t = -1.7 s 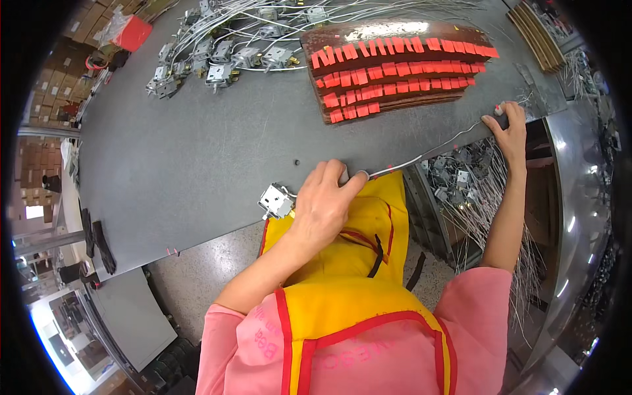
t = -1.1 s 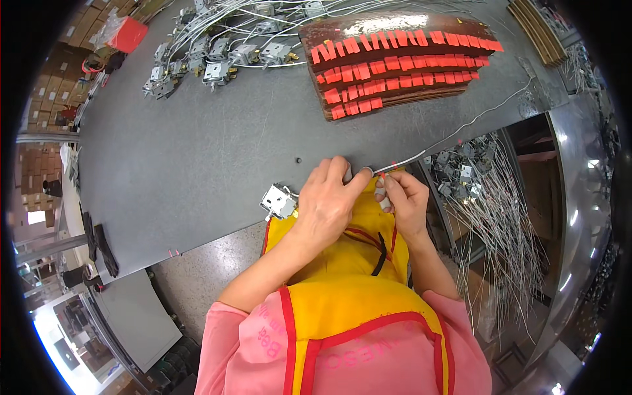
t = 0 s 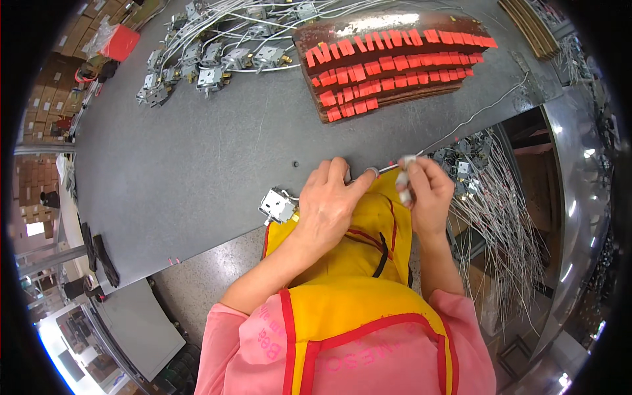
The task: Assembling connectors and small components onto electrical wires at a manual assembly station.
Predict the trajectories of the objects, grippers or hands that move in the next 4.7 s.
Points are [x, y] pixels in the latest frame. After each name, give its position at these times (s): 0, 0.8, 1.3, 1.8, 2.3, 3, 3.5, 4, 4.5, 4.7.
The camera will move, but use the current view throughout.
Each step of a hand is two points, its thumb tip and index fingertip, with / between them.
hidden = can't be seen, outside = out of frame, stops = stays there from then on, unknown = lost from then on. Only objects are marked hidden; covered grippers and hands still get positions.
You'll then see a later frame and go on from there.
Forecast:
metal thermostat with long white wire: [278, 205] [279, 206] [279, 205] [278, 206] [279, 208] [384, 229] [336, 251] hidden hidden hidden
metal thermostat with long white wire: [237, 59] [237, 59] [237, 59] [237, 59] [237, 59] hidden hidden hidden [242, 52] [221, 47]
small red tape piece: [372, 104] [375, 105] [398, 168] [396, 167] [401, 178] hidden hidden hidden hidden hidden
small red tape piece: hidden hidden hidden hidden [415, 152] hidden hidden hidden [480, 171] [462, 165]
left hand: [350, 191]/[369, 172] [357, 196]/[375, 174] [357, 193]/[377, 166] [358, 195]/[383, 169] [351, 197]/[370, 173] [403, 202]/[395, 187] [396, 200]/[401, 195] [214, 100]/[214, 86] [279, 50]/[271, 40] [249, 32]/[245, 29]
right hand: [409, 165]/[400, 161] [381, 101]/[377, 109] [401, 169]/[398, 170] [395, 170]/[395, 175] [411, 174]/[410, 153] [451, 152]/[454, 140] [480, 142]/[478, 123] [507, 187]/[512, 190] [473, 175]/[476, 172] [457, 170]/[459, 164]

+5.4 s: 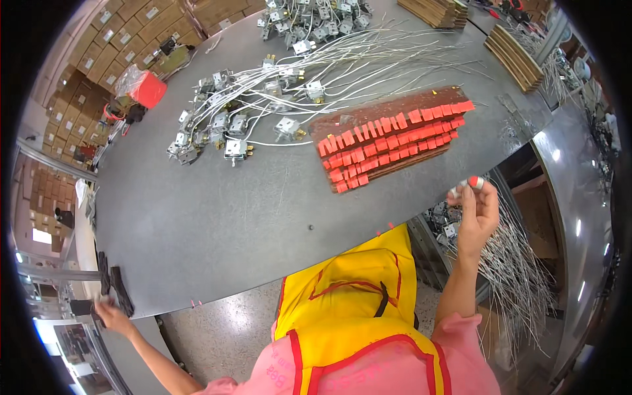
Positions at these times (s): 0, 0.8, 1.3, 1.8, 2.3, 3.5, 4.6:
metal thermostat with long white wire: [105, 310] [290, 259] [298, 259] [294, 249] [294, 250] [292, 251] [319, 264]
small red tape piece: [473, 181] [471, 153] [472, 159] [380, 237] [377, 236] [376, 237] hidden
left hand: [102, 301]/[94, 296] [300, 253]/[321, 235] [333, 255]/[355, 236] [348, 244]/[363, 229] [349, 247]/[367, 233] [345, 248]/[364, 234] [371, 243]/[372, 237]
right hand: [468, 189]/[470, 181] [461, 164]/[477, 153] [461, 173]/[477, 161] [385, 240]/[379, 240] [383, 238]/[376, 241] [395, 234]/[389, 234] [411, 213]/[433, 200]

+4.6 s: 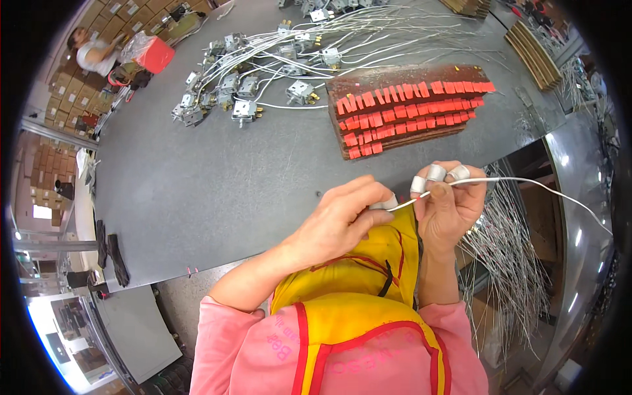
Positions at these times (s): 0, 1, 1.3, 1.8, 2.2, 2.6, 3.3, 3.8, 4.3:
metal thermostat with long white wire: hidden [240, 133] [236, 180] [209, 233] [197, 223] [116, 299] [252, 244] [267, 224] [299, 217]
small red tape piece: hidden hidden [379, 149] [381, 151] [384, 147] hidden hidden [476, 132] [492, 146]
left hand: [385, 214]/[387, 207] [262, 134]/[255, 124] [230, 156]/[234, 145] [220, 214]/[221, 201] [198, 205]/[197, 197] [117, 289]/[111, 282] [281, 241]/[294, 223] [309, 225]/[324, 213] [346, 218]/[363, 208]
right hand: [431, 184]/[455, 174] [492, 207]/[490, 203] [423, 167]/[417, 161] [380, 150]/[375, 160] [381, 146]/[380, 152] [404, 158]/[399, 152] [421, 207]/[423, 176] [463, 144]/[481, 134] [476, 158]/[494, 150]

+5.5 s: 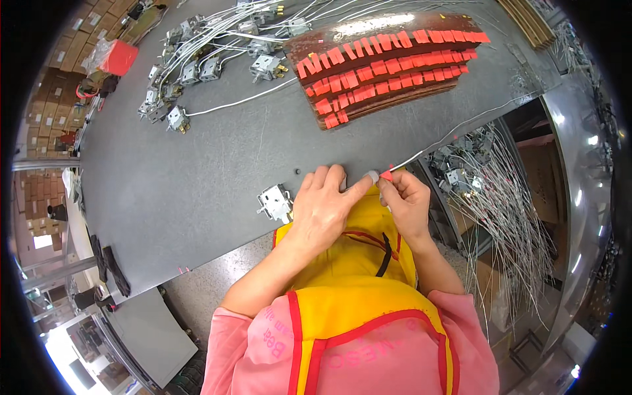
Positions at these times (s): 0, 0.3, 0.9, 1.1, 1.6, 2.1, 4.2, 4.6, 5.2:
metal thermostat with long white wire: [275, 202] [275, 203] [275, 204] [275, 203] [274, 206] [322, 206] hidden hidden hidden
metal thermostat with long white wire: [178, 118] [178, 118] [178, 118] [178, 118] [178, 118] [178, 118] [190, 137] [75, 279] [170, 225]
small red tape piece: [386, 176] [394, 176] [399, 169] [395, 172] [381, 189] [419, 184] hidden hidden hidden
small red tape piece: hidden hidden hidden hidden [418, 154] [480, 146] hidden hidden hidden
left hand: [345, 199]/[367, 177] [353, 198]/[372, 177] [358, 200]/[382, 171] [356, 197]/[387, 169] [350, 202]/[360, 182] [385, 185]/[382, 181] [202, 127]/[202, 124] [74, 268]/[68, 264] [186, 217]/[178, 193]
right hand: [381, 182]/[380, 182] [392, 182]/[386, 184] [397, 173]/[392, 177] [399, 176]/[391, 180] [407, 173]/[402, 154] [443, 161]/[456, 147] [515, 177]/[513, 177] unknown

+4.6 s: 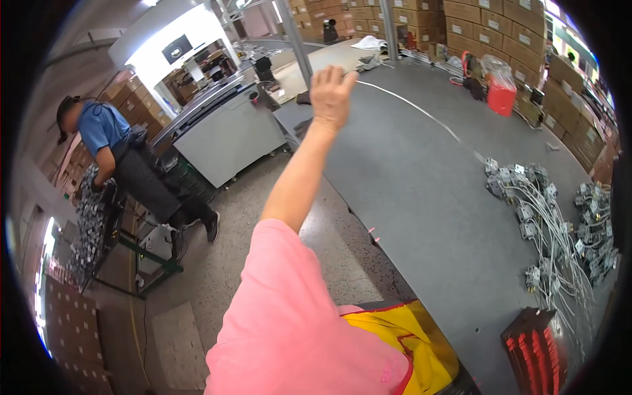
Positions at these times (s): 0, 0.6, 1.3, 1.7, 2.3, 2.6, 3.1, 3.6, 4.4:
metal thermostat with long white wire: [334, 81] [471, 268] [463, 317] [470, 340] [465, 336] [462, 335] [459, 338] [456, 337] [450, 334]
small red tape piece: hidden hidden hidden outside outside [467, 384] [465, 379] [466, 379] [460, 381]
left hand: [351, 85]/[356, 77] [478, 281]/[497, 277] [455, 332]/[473, 338] [461, 350]/[475, 361] [462, 364]/[476, 369] [460, 368]/[474, 369] [458, 372]/[470, 370] [458, 371]/[469, 375] unknown

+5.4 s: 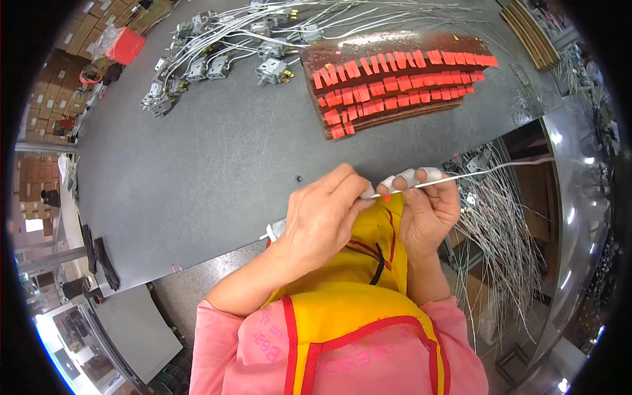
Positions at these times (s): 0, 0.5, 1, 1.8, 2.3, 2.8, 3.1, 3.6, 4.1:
metal thermostat with long white wire: [278, 232] [326, 230] [343, 247] [468, 200] hidden hidden hidden hidden hidden
metal thermostat with long white wire: [272, 70] [272, 70] [272, 70] [274, 70] [221, 127] [105, 242] [103, 246] [166, 223] [222, 223]
small red tape piece: [387, 197] [410, 194] hidden hidden hidden hidden hidden hidden hidden
small red tape piece: hidden hidden hidden hidden [353, 128] [369, 135] [414, 202] [357, 127] [379, 127]
left hand: [360, 198]/[360, 190] [383, 205]/[387, 194] [402, 202]/[408, 208] [278, 70]/[282, 60] [235, 116]/[236, 110] [108, 234]/[105, 222] [99, 249]/[96, 244] [141, 194]/[137, 169] [227, 206]/[235, 184]
right hand: [407, 189]/[420, 172] [431, 181]/[449, 174] [438, 177]/[449, 172] [507, 216]/[499, 219] [380, 146]/[369, 142] [376, 146]/[371, 149] [402, 204]/[399, 197] [351, 140]/[353, 132] [381, 136]/[378, 136]

